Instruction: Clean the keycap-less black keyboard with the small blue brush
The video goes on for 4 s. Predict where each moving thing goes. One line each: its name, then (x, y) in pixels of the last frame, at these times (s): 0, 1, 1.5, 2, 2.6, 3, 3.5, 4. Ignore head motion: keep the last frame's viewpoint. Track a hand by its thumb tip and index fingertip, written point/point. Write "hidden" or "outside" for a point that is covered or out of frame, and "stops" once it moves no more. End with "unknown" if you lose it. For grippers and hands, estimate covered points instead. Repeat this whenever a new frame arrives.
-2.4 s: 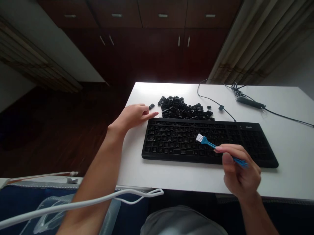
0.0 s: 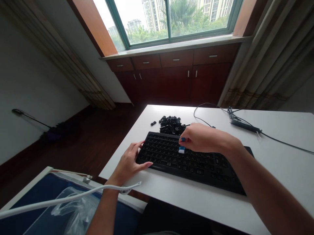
small blue brush: hidden (189, 133) (187, 135) (185, 153) (184, 160) (187, 158) (186, 151) (185, 149)

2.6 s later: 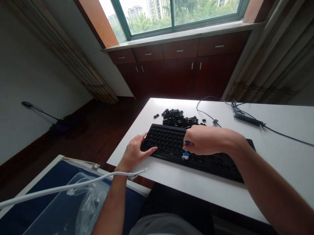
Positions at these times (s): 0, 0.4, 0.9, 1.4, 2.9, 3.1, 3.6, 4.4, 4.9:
small blue brush: (186, 149) (189, 148) (189, 141) (187, 139) (188, 158) (189, 157) (187, 153) (194, 140) (196, 135)
right hand: (188, 147)/(197, 151) (190, 147)/(201, 152) (194, 141)/(202, 148) (191, 140)/(199, 147) (193, 152)/(197, 157) (196, 151)/(198, 155) (191, 150)/(196, 155) (197, 139)/(200, 142) (199, 134)/(203, 137)

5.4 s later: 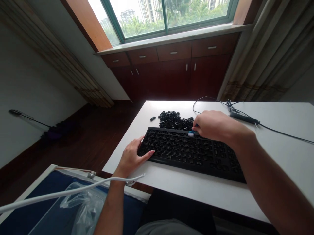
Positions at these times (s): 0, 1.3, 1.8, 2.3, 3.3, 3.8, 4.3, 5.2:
small blue brush: (193, 132) (194, 142) (192, 144) (191, 141) (198, 135) (201, 133) (203, 130) (203, 131)
right hand: (196, 130)/(198, 133) (201, 145)/(205, 151) (195, 143)/(202, 148) (193, 139)/(203, 147) unknown

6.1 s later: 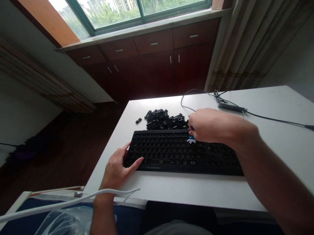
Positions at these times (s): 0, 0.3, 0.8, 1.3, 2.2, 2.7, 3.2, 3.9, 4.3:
small blue brush: (191, 136) (190, 137) (190, 137) (197, 141) (223, 130) (251, 150) (248, 150) (247, 150) (249, 162)
right hand: (195, 134)/(200, 137) (194, 135)/(197, 137) (195, 138)/(197, 139) (200, 135)/(205, 138) (230, 131)/(225, 130) (262, 155)/(256, 151) (258, 160)/(251, 152) (254, 161)/(249, 154) (257, 166)/(249, 163)

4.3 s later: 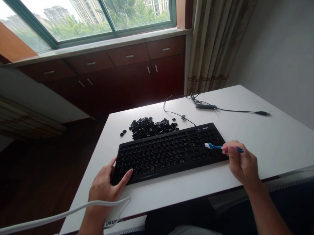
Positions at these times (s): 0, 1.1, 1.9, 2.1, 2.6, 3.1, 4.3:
small blue brush: (223, 148) (208, 141) (204, 145) (210, 151) (210, 142) (202, 145) (200, 142)
right hand: (229, 149)/(223, 149) (213, 153)/(208, 147) (210, 153)/(204, 146) (215, 153)/(210, 152) (215, 153)/(209, 146) (206, 155)/(200, 146) (204, 152)/(200, 144)

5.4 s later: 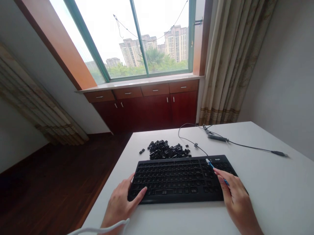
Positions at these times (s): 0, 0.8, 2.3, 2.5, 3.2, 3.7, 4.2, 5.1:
small blue brush: (216, 171) (221, 171) (224, 178) (225, 176) (218, 173) (222, 181) (219, 173) (220, 191)
right hand: (220, 182)/(216, 172) (226, 183)/(221, 174) (231, 183)/(225, 179) (227, 182)/(224, 176) (219, 182)/(217, 172) (226, 184)/(223, 183) (221, 183)/(218, 174) (226, 197)/(221, 196)

